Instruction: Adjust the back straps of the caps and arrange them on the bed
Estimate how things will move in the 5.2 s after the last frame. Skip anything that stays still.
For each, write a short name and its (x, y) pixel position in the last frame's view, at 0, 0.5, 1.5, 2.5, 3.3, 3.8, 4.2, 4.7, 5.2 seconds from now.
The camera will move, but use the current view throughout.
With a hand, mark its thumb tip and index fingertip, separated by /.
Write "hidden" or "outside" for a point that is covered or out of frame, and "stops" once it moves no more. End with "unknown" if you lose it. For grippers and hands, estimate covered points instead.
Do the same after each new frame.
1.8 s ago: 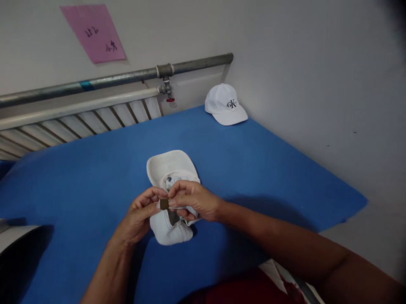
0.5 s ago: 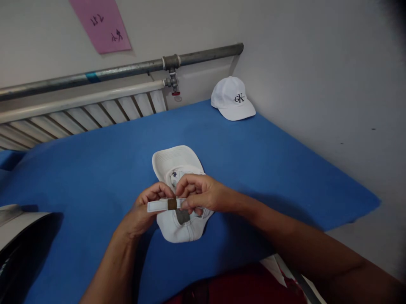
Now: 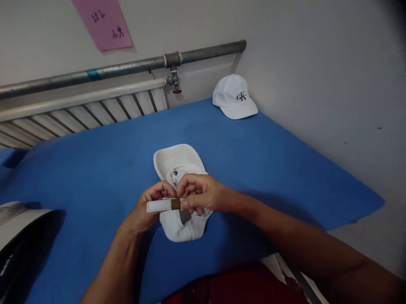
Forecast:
white cap with dark polo player logo: (182, 191) (182, 191) (180, 193) (179, 193) (173, 200) (171, 196) (170, 198) (173, 197) (174, 197)
left hand: (173, 202)/(172, 197) (168, 188)/(176, 191) (178, 200)/(168, 204) (166, 203)/(174, 191) (164, 209)/(173, 194) (152, 197)/(160, 185) (159, 204)/(159, 186) (170, 201)/(164, 186) (168, 198)/(162, 186)
right hand: (182, 206)/(180, 196) (185, 196)/(183, 188) (181, 205)/(182, 205) (187, 197)/(190, 200) (181, 192)/(169, 191) (176, 196)/(168, 202) (168, 198)/(172, 199) (177, 197)/(178, 201) (173, 197)/(176, 194)

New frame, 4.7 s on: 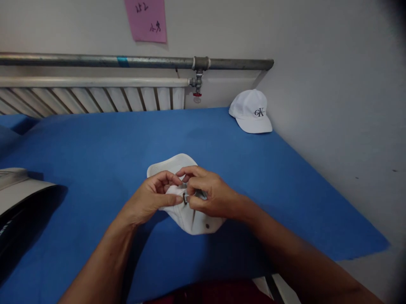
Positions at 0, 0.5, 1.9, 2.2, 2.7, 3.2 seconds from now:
white cap with dark polo player logo: (187, 196) (188, 196) (196, 197) (195, 201) (192, 203) (188, 205)
left hand: (184, 199)/(179, 183) (183, 196)/(176, 183) (181, 200)/(184, 196) (180, 205)/(181, 205) (178, 202)/(175, 208) (162, 197)/(163, 201)
right hand: (190, 197)/(191, 200) (188, 196)/(190, 193) (200, 194)/(201, 193) (200, 201)/(202, 200) (217, 194)/(206, 183) (227, 198)/(216, 186)

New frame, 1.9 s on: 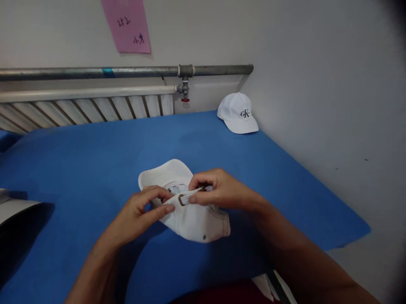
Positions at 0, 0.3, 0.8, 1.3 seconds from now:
white cap with dark polo player logo: (185, 203) (184, 207) (181, 209) (177, 211)
left hand: (171, 206)/(174, 202) (170, 212)/(171, 212) (167, 209)/(166, 216) (151, 206)/(153, 210)
right hand: (189, 200)/(190, 197) (188, 206)/(191, 206) (204, 198)/(194, 188) (213, 201)/(203, 190)

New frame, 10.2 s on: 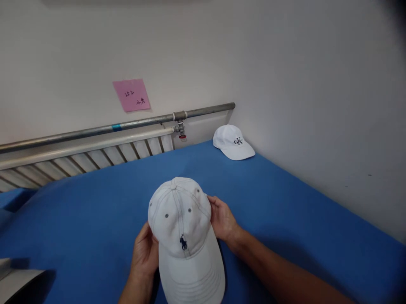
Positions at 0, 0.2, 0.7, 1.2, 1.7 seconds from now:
white cap with dark polo player logo: (185, 236) (187, 229) (185, 227) (185, 229) (178, 234)
left hand: (157, 220)/(158, 212) (161, 214)/(165, 206) (159, 214)/(162, 205) (157, 213)/(164, 206) (150, 218)/(154, 211)
right hand: (205, 197)/(200, 196) (206, 192)/(200, 190) (204, 188)/(197, 188) (203, 187)/(198, 187) (202, 194)/(198, 199)

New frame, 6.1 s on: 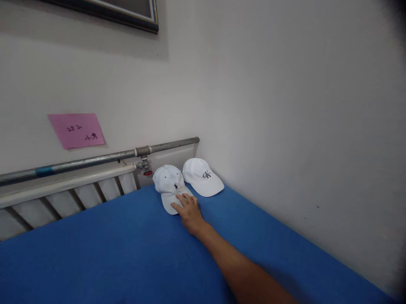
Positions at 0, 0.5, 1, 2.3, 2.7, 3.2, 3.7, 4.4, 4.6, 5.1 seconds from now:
right hand: (182, 209)/(171, 205) (186, 207)/(177, 203) (141, 290)/(138, 294) outside outside outside (164, 288)/(155, 271) outside outside (180, 302)/(163, 287)

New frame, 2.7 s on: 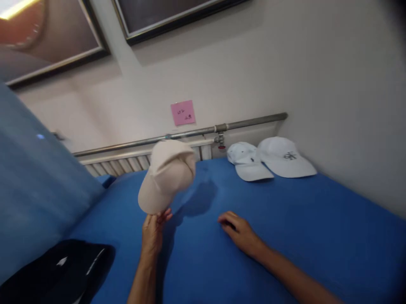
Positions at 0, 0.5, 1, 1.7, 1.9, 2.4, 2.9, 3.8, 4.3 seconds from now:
beige cap: (167, 175) (214, 245) (212, 225) (218, 213) (217, 218) (214, 226) (213, 229) (205, 230) (205, 229)
left hand: (162, 209)/(161, 210) (177, 218)/(174, 217) (192, 217)/(185, 202) (202, 225)/(204, 206) (200, 224)/(205, 208) (207, 238)/(205, 233) (202, 232)/(203, 233) (193, 229)/(193, 228) (195, 231)/(194, 231)
right hand: (223, 224)/(218, 225) (235, 220)/(226, 213) (241, 214)/(234, 204) (237, 229)/(225, 220) (238, 239)/(225, 235) (254, 222)/(241, 211) (262, 282)/(249, 279) (207, 230)/(208, 232) (207, 233)/(208, 237)

